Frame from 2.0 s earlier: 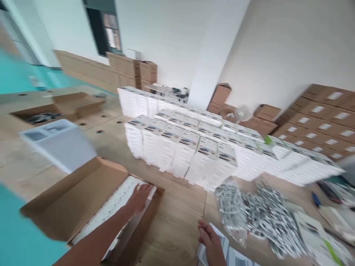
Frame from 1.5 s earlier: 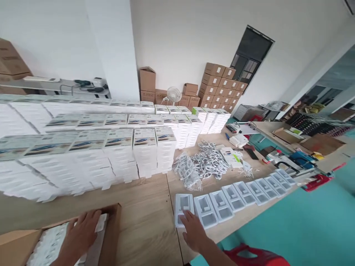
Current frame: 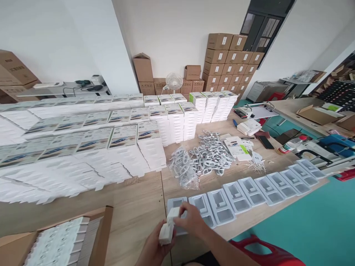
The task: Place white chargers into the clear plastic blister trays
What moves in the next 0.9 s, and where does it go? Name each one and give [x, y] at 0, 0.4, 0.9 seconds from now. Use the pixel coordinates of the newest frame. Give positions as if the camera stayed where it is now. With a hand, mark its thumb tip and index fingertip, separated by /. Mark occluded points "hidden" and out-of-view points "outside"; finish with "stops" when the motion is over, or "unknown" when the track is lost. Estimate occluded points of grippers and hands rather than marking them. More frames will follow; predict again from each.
white charger: [165, 233] [173, 235] [173, 234]
left hand: [168, 221]/[168, 220] [174, 232]/[173, 224] [174, 231]/[173, 223]
right hand: [176, 220]/[179, 216] [179, 216]/[173, 209] [179, 215]/[176, 210]

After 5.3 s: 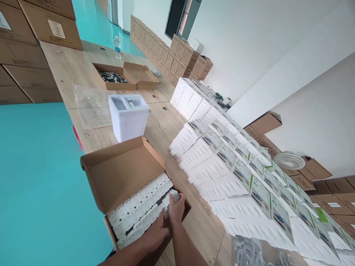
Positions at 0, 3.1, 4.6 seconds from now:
right hand: [172, 193]/[177, 193] outside outside

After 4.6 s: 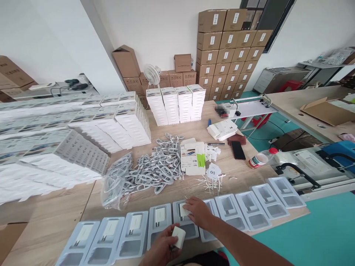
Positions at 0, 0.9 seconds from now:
white charger: [178, 237] [206, 211]
left hand: [180, 236]/[178, 224] [192, 230]/[195, 220]
right hand: [189, 216]/[182, 208] [211, 218]/[202, 209]

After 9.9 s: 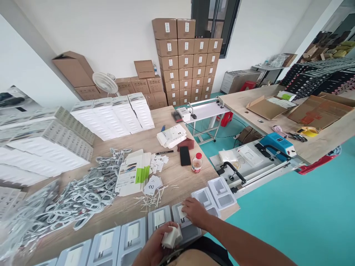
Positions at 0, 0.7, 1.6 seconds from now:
white charger: [175, 234] [189, 206] [201, 199]
white charger: [169, 239] [174, 226] [183, 225]
left hand: [174, 227]/[177, 225] [174, 215]/[175, 214] [183, 226]/[178, 205]
right hand: [186, 218]/[181, 214] [195, 213]/[190, 204] [186, 237]/[182, 224]

